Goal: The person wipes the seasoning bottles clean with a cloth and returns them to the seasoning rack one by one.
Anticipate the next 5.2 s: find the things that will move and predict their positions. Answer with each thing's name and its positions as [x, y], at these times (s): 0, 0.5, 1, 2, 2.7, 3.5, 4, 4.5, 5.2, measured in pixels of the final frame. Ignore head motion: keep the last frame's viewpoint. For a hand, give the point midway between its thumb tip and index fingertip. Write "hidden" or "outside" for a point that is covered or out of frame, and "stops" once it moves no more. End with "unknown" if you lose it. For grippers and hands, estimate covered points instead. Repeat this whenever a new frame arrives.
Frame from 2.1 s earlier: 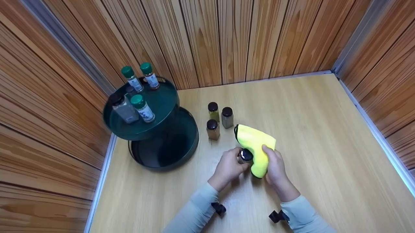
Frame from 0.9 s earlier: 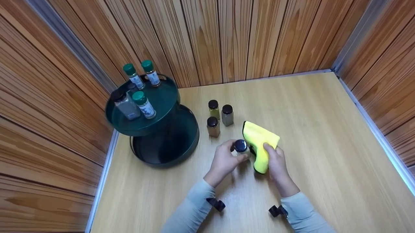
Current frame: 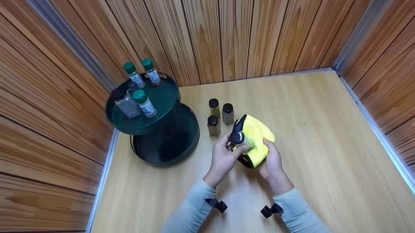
black-capped jar of pale seasoning: [241, 140] [235, 138] [238, 139] [242, 139] [237, 140] [215, 145] [192, 139] [179, 137] [162, 136]
left hand: [246, 140] [241, 139] [242, 140] [247, 140] [241, 141] [218, 145] [195, 138] [182, 137] [164, 136]

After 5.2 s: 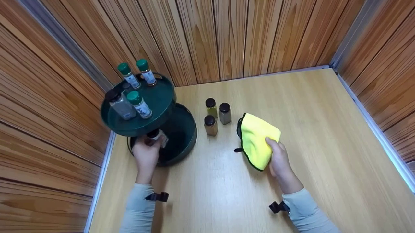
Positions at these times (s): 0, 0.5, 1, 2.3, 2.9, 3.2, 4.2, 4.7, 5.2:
black-capped jar of pale seasoning: [158, 137] [149, 138] [146, 138] stops
left hand: [161, 137] [150, 135] [146, 134] [147, 135] [146, 131] [149, 130] [196, 120] [209, 121] [214, 123]

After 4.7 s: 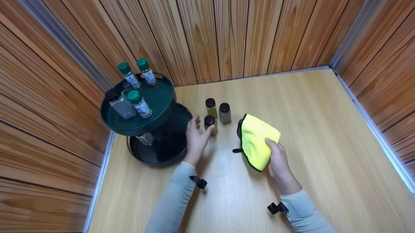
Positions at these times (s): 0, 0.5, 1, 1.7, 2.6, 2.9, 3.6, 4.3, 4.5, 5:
yellow cloth with black trim: [257, 140] [257, 140] [258, 140] [262, 135] [258, 131] [253, 132] [227, 139] [227, 140] [226, 141] [239, 144]
black-capped jar of brown seasoning: [211, 125] [210, 123] [210, 123] [218, 126] [232, 149] [231, 150] [229, 151] [226, 153] [227, 153] [229, 154]
left hand: [209, 121] [214, 123] [214, 124] [224, 127] [238, 150] [239, 151] [236, 149] [237, 150] [234, 148] [240, 152]
right hand: [266, 140] [266, 139] [266, 139] [271, 135] [266, 131] [260, 133] [232, 147] [234, 143] [231, 148] [244, 149]

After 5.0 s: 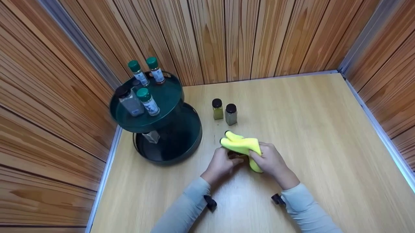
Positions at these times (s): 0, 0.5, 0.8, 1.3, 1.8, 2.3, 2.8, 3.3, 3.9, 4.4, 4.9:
yellow cloth with black trim: [244, 146] [230, 144] [235, 153] [251, 146] [250, 146] [251, 140] [250, 143] [250, 145] [252, 141] [251, 145] [253, 141]
right hand: [250, 150] [238, 152] [247, 158] [255, 150] [256, 146] [260, 138] [258, 141] [256, 145] [260, 139] [257, 144] [259, 141]

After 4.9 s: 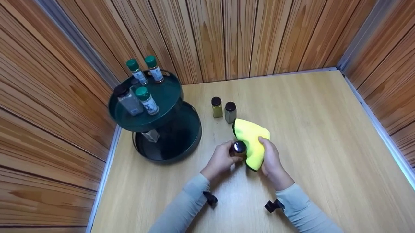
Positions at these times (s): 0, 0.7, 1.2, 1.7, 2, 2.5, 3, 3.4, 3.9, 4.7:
right hand: [259, 139] [262, 136] [259, 136] [256, 139] [252, 143] [255, 139] [255, 137] [252, 141] [255, 138] [255, 140]

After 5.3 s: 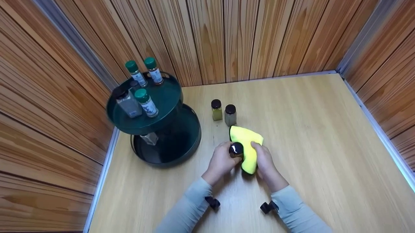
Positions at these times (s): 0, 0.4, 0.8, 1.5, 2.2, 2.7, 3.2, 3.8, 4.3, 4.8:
yellow cloth with black trim: [247, 144] [247, 143] [251, 139] [255, 137] [246, 142] [246, 138] [248, 140] [247, 143] [248, 140] [248, 138]
right hand: [251, 144] [252, 143] [260, 139] [264, 134] [250, 144] [254, 140] [253, 141] [252, 143] [253, 141] [255, 140]

